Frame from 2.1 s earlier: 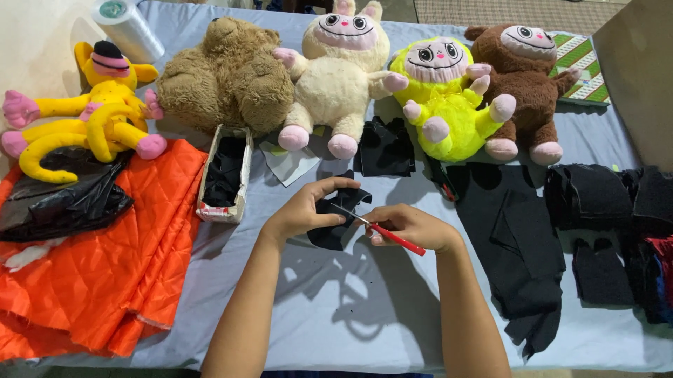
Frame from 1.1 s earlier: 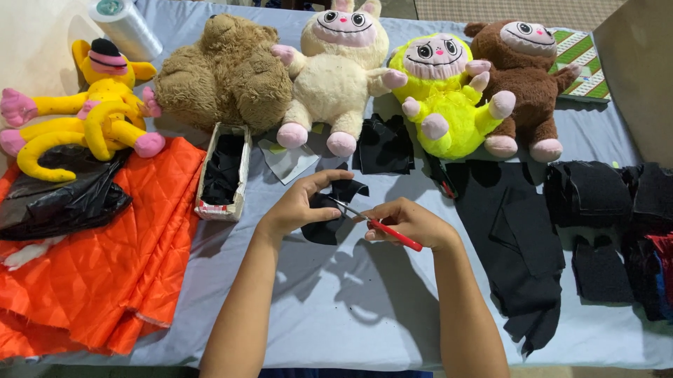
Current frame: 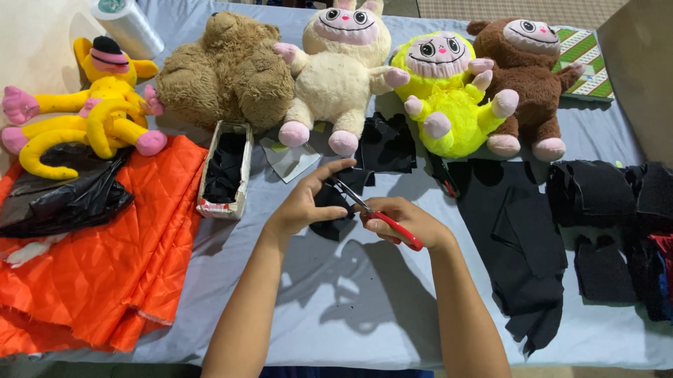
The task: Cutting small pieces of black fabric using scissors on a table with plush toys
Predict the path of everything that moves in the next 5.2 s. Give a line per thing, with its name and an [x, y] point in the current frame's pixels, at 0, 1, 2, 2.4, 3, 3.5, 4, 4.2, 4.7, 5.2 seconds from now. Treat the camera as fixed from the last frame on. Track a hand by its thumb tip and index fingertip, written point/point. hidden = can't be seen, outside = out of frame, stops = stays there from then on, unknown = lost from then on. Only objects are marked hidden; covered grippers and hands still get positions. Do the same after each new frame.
red-handled scissors: [374, 213] [376, 212] [419, 181] [421, 182] [409, 185] [391, 187] [384, 202] [391, 192] [398, 186] [384, 190]
black fabric cutout: [339, 193] [338, 182] [387, 190] [381, 191] [363, 195] [356, 188] [359, 213] [358, 201] [358, 189] [344, 194]
black fabric offcut with thin strip: hidden hidden [332, 202] [333, 230] stops
left hand: [347, 215]/[350, 160] [342, 204]/[340, 147] [335, 184]/[345, 166] [365, 200]/[350, 220] [353, 190]/[353, 175] [344, 183]/[339, 144] [370, 210]/[371, 187] [358, 202]/[360, 202] [355, 187]/[342, 141] [358, 187]/[363, 176]
right hand: [362, 223]/[359, 229] [361, 224]/[359, 224] [400, 178]/[402, 167] [399, 183]/[402, 167] [384, 192]/[387, 177] [372, 185]/[369, 175] [367, 210]/[357, 196] [371, 198]/[368, 187] [375, 183]/[376, 177] [360, 195]/[363, 182]

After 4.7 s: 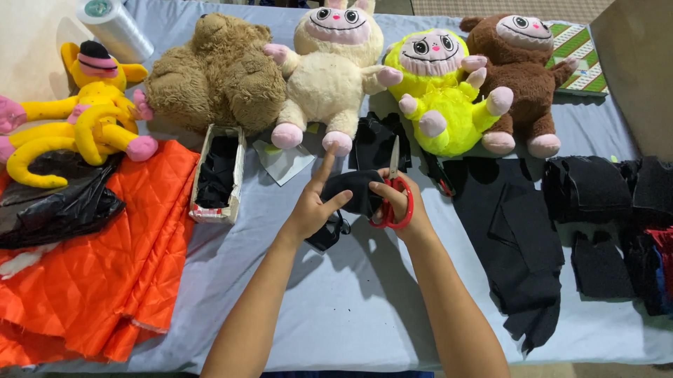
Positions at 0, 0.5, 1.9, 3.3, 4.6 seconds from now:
red-handled scissors: [393, 187] [380, 191] [371, 206] [358, 223] [359, 223]
black fabric cutout: [353, 191] [340, 196] [328, 185] [327, 172] [329, 173]
left hand: [350, 189]/[336, 142] [353, 189]/[358, 177] [333, 179]/[335, 165] [331, 187]/[322, 142] [336, 199]/[326, 148]
right hand: [370, 184]/[372, 178] [356, 197]/[359, 183] [361, 210]/[357, 183] [348, 231]/[331, 204] [344, 228]/[334, 210]

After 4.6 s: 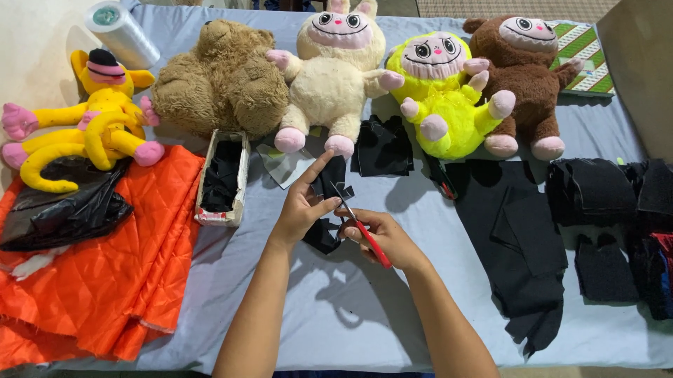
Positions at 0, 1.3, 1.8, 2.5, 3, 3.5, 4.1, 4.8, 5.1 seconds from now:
red-handled scissors: [360, 226] [361, 223] [358, 222] [359, 222] [358, 221] [364, 217] [396, 206] [402, 202] [390, 203]
black fabric cutout: [330, 176] [328, 172] [327, 171] [326, 172] [327, 171] [328, 172] [361, 209] [371, 203] [361, 197]
left hand: [338, 202]/[327, 152] [343, 199]/[317, 149] [343, 196]/[313, 149] [343, 197]/[311, 152] [344, 197]/[312, 151] [341, 200]/[314, 152] [359, 208]/[363, 180] [370, 206]/[368, 217] [358, 192]/[356, 194]
right hand: [345, 230]/[335, 213] [346, 227]/[338, 208] [346, 226]/[340, 208] [344, 224]/[338, 207] [343, 224]/[338, 206] [362, 212]/[340, 203] [372, 204]/[376, 200] [384, 192]/[396, 190] [370, 194]/[381, 195]

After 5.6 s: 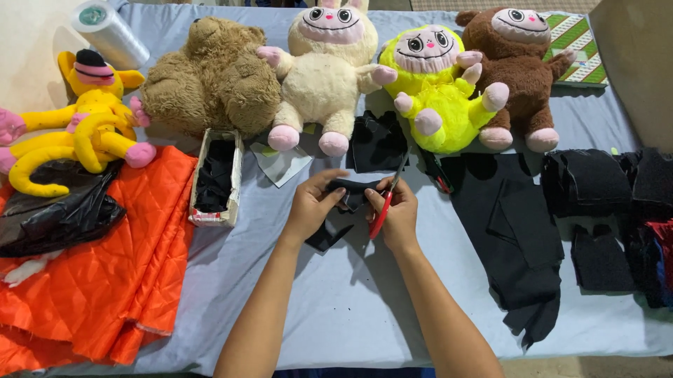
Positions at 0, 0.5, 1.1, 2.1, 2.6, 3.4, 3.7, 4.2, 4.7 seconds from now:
red-handled scissors: [388, 196] [386, 187] [350, 216] [351, 213] [351, 214] [351, 222] [359, 232] [365, 236] [381, 204]
black fabric cutout: [352, 191] [347, 185] [324, 163] [332, 172] [332, 172] [328, 184] [329, 200] [331, 203] [347, 200]
left hand: [344, 190]/[347, 172] [333, 181]/[338, 169] [320, 171]/[316, 151] [327, 183]/[327, 161] [327, 184]/[326, 160] [322, 196]/[326, 173] [319, 211]/[328, 187] [314, 219]/[325, 194] [345, 219]/[353, 191]
right hand: [366, 190]/[378, 188] [357, 200]/[374, 170] [340, 232]/[333, 196] [343, 217]/[332, 197] [343, 219]/[334, 197] [341, 225]/[328, 220] [350, 239]/[334, 235] [359, 251]/[342, 241] [361, 201]/[362, 195]

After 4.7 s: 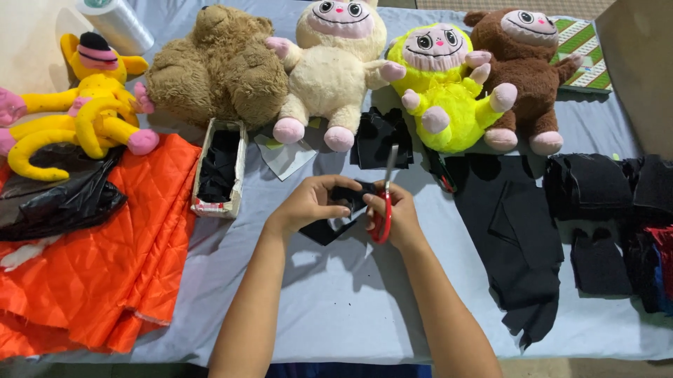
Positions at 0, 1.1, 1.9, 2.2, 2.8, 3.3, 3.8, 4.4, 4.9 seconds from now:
red-handled scissors: [386, 200] [395, 202] [392, 199] [396, 196] [447, 181] [437, 182] [400, 186] [375, 210] [352, 220]
black fabric cutout: [350, 195] [357, 206] [345, 205] [359, 218] [401, 153] [383, 142] stops
tiny black fabric scrap: hidden hidden hidden hidden hidden hidden [348, 189] [328, 178] [331, 177]
left hand: [351, 212]/[359, 185] [356, 198]/[354, 197] [337, 193]/[340, 196] [364, 211]/[367, 191] [397, 144]/[400, 125] [357, 193]/[361, 178] [343, 201]/[345, 199] [324, 174]/[329, 170] [327, 175]/[333, 166]
right hand: [366, 196]/[367, 190] [373, 208]/[375, 199] [373, 202]/[373, 194] [376, 200]/[377, 193] [433, 168]/[436, 167] [425, 166]/[433, 161] [381, 189]/[392, 174] [363, 201]/[349, 198] [347, 212]/[321, 217]

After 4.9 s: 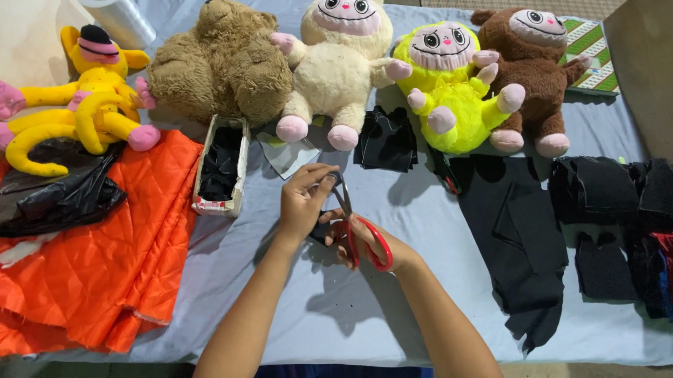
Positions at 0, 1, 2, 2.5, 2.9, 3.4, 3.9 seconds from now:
red-handled scissors: [355, 223] [368, 216] [363, 227] [377, 213] [377, 211] [378, 211] [360, 234]
tiny black fabric scrap: [334, 178] [345, 183] [333, 199] [323, 172] hidden hidden hidden
left hand: [330, 176]/[336, 167] [339, 185]/[345, 185] [339, 198]/[342, 200] [331, 178]/[328, 165] [251, 160]/[235, 144] [320, 175]/[320, 178] [333, 188]/[326, 195]
right hand: [351, 214]/[323, 219] [359, 212]/[338, 213] [352, 223]/[331, 229] [363, 206]/[345, 205] [362, 202]/[347, 204] [361, 217]/[352, 205] [343, 250]/[344, 237]

